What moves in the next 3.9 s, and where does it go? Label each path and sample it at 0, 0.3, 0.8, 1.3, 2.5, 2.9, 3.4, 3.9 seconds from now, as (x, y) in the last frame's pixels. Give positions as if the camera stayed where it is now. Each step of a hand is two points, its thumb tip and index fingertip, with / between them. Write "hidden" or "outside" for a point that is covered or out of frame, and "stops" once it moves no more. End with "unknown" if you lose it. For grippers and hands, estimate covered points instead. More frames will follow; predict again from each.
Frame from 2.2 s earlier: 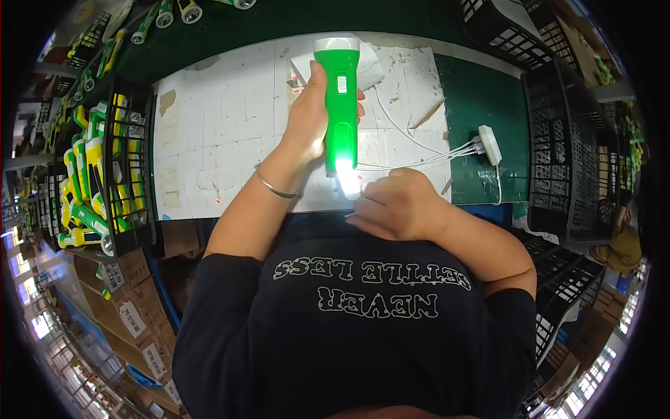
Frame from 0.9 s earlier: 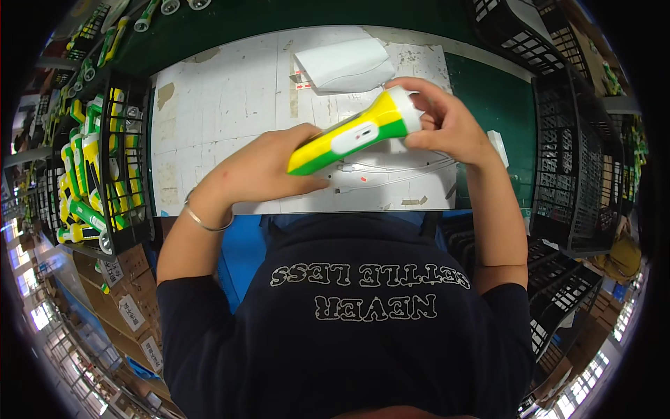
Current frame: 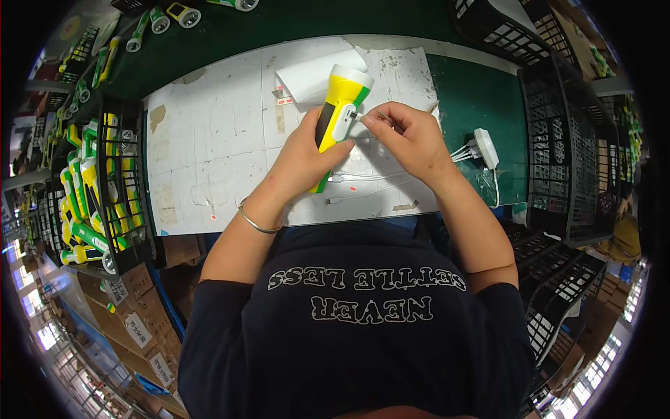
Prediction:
green and yellow flashlight: (337, 124) (338, 117) (339, 123) (296, 98) hidden hidden hidden hidden
green and yellow flashlight: (237, 3) (237, 3) hidden hidden outside outside (317, 91) (335, 112)
white charging cable: (382, 122) (385, 122) (382, 130) (379, 135) (370, 151) (372, 141) (374, 137) (391, 133)
left hand: (350, 147)/(334, 118) (344, 140)/(324, 104) (347, 150)/(330, 116) (309, 124)/(283, 95) (256, 4)/outside outside (320, 62)/(344, 66) (329, 81)/(347, 89)
right hand: (367, 125)/(370, 125) (365, 125)/(373, 133) (363, 131)/(370, 139) (363, 141)/(373, 150) (362, 165)/(362, 158) (372, 157)/(370, 153) (376, 147)/(374, 145) (388, 137)/(388, 136)

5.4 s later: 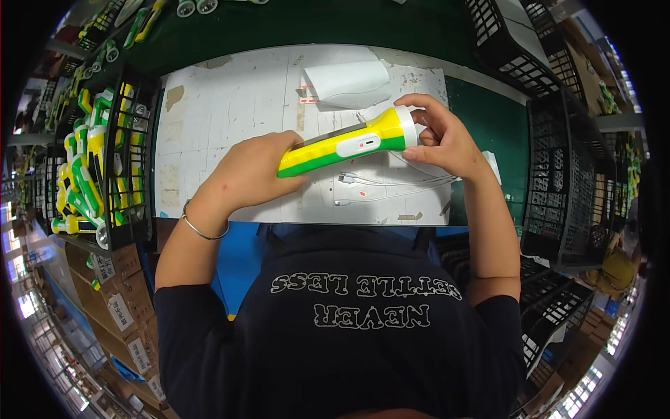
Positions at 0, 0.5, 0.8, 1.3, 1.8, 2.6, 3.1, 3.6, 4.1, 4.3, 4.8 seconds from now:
green and yellow flashlight: (349, 144) (348, 142) (340, 128) (355, 124) (323, 95) (65, 183) hidden hidden hidden hidden hidden
green and yellow flashlight: hidden hidden hidden hidden hidden outside (347, 29) (345, 122) (355, 121) (364, 132) (355, 127)
white charging cable: (419, 131) (403, 133) (381, 126) (400, 136) (394, 137) (395, 145) (395, 145) (395, 145) (389, 141) (388, 147) (383, 142)
left hand: (300, 177)/(296, 151) (333, 181)/(324, 146) (341, 163)/(323, 135) (359, 155)/(336, 127) (334, 123)/(306, 103) (66, 180)/(69, 182) (159, 61)/(157, 49) (343, 85)/(370, 101) (360, 89)/(374, 102) (361, 96)/(376, 108) (369, 107)/(370, 105)
right hand: (404, 160)/(398, 105) (384, 156)/(375, 111) (364, 129)/(375, 121) (386, 138)/(386, 145) (381, 144)/(382, 148) (416, 11)/(436, 1) (404, 24)/outside (408, 128)/(405, 109) (389, 153)/(394, 152) (377, 167)/(386, 165) (356, 155)/(384, 154)

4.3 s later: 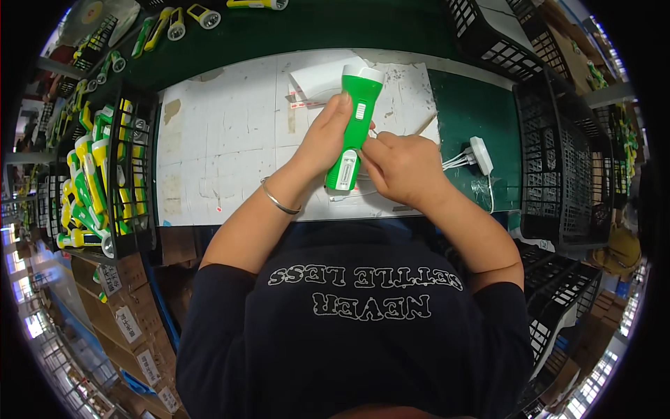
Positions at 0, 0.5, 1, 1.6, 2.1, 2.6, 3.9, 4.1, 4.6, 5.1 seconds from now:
green and yellow flashlight: (353, 130) (343, 125) (349, 135) (327, 137) (340, 122) (352, 116) hidden hidden hidden hidden
green and yellow flashlight: (258, 3) (258, 3) (258, 3) (258, 3) (258, 3) (258, 3) (258, 3) outside (352, 50) (358, 108)
white charging cable: (377, 141) (372, 137) (402, 119) (370, 122) (381, 126) (389, 122) (368, 149) (364, 151) (375, 137) (402, 133)
left hand: (345, 94)/(362, 105) (353, 104)/(356, 103) (359, 153)/(348, 121) (340, 166)/(332, 136) (351, 152)/(334, 117) (351, 142)/(339, 98) (251, 20)/outside (297, 12)/outside (340, 39)/(367, 57) (351, 80)/(367, 92)
right hand: (367, 160)/(375, 158) (345, 151)/(372, 147) (379, 140)/(367, 98) (360, 124)/(368, 114) (366, 129)/(368, 132) (372, 124)/(375, 131) (362, 156)/(364, 148) (361, 158)/(361, 148) (375, 138)/(373, 133) (397, 136)/(396, 135)

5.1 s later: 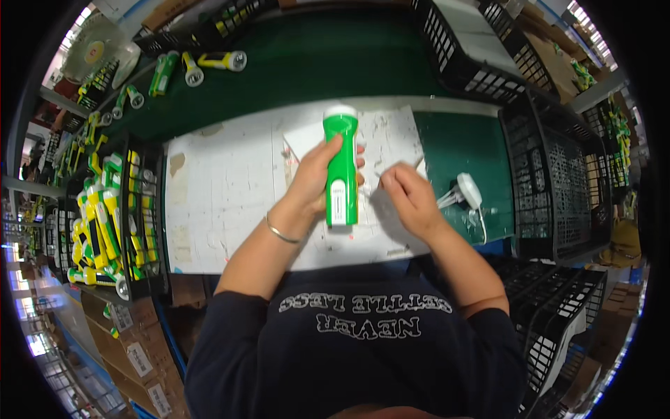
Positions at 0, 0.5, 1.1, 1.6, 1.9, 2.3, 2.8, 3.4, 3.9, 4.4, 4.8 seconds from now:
green and yellow flashlight: (341, 168) (331, 171) (340, 181) (320, 197) (318, 180) (332, 169) (336, 168) (104, 164) (107, 157) hidden hidden
green and yellow flashlight: (222, 61) (222, 61) (222, 61) (222, 61) (222, 61) (222, 61) (222, 61) (222, 61) (222, 61) (222, 61) (302, 50)
white charging cable: (387, 180) (377, 201) (389, 169) (373, 176) (353, 171) (371, 169) (372, 170) (378, 185) (370, 189) (366, 195) (365, 196)
left hand: (337, 135)/(353, 143) (317, 134)/(341, 136) (349, 189)/(343, 153) (322, 227)/(318, 197) (327, 206)/(317, 179) (336, 198)/(323, 167) (335, 196)/(322, 163) (124, 168)/(109, 172) (106, 152)/(96, 160) (233, 68)/(237, 44) (301, 44)/(306, 40)
right hand: (382, 184)/(382, 183) (358, 253)/(369, 245) (368, 183)/(374, 156) (356, 193)/(350, 153) (347, 178)/(351, 169) (354, 178)/(357, 181) (355, 175)/(358, 180) (373, 178)/(371, 177) (371, 185)/(367, 181) (369, 201)/(368, 196) (368, 202)/(368, 199)

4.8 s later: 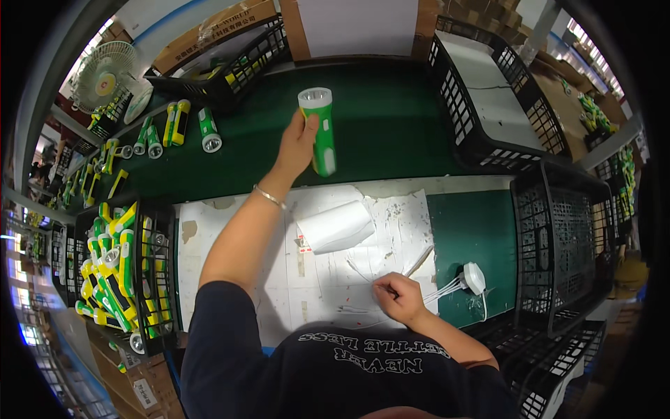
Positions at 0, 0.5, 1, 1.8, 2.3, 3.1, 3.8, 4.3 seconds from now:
green and yellow flashlight: (319, 132) (349, 250) (356, 271) (345, 291) (343, 294) (347, 267) (352, 265) (176, 219)
white charging cable: (375, 283) (378, 281) (376, 285) (400, 271) (401, 282) (383, 266) (387, 266) (391, 276)
left hand: (318, 120)/(323, 112) (345, 210)/(363, 221) (360, 239)/(368, 234) (362, 274)/(360, 256) (314, 321)/(312, 297) (351, 295)/(341, 262) (351, 288)/(340, 256) (214, 247)/(195, 231)
right hand: (377, 289)/(377, 286) (379, 284)/(378, 279) (378, 291)/(382, 290) (381, 273)/(401, 278) (387, 303)/(376, 260) (369, 272)/(370, 271) (372, 271)/(375, 275) (384, 278)/(387, 279)

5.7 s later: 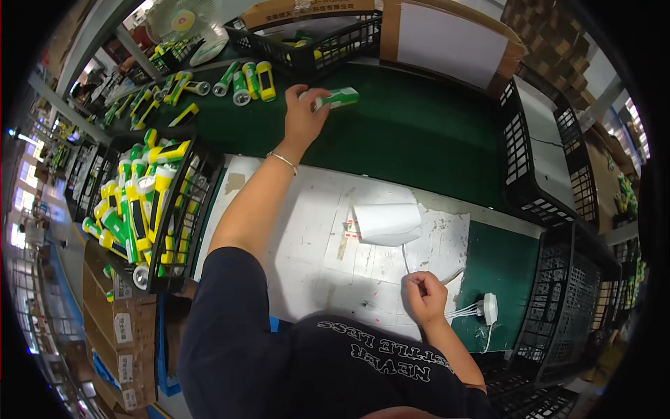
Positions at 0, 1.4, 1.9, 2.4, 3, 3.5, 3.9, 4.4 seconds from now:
green and yellow flashlight: (331, 100) (393, 265) (389, 259) (372, 281) (383, 273) (374, 254) (387, 255) (239, 173)
white charging cable: (409, 274) (409, 297) (422, 299) (439, 273) (428, 281) (411, 269) (420, 270) (419, 283)
left hand: (328, 108)/(324, 95) (403, 248)/(411, 251) (393, 238)/(403, 239) (388, 276)/(392, 254) (363, 294)/(371, 266) (372, 281)/(364, 244) (379, 276)/(375, 245) (258, 196)/(231, 176)
right hand: (409, 283)/(410, 281) (406, 300)/(413, 301) (377, 331)/(394, 332) (410, 287)/(428, 257) (405, 293)/(413, 254) (395, 270)/(398, 265) (399, 271)/(400, 269) (416, 279)/(418, 275)

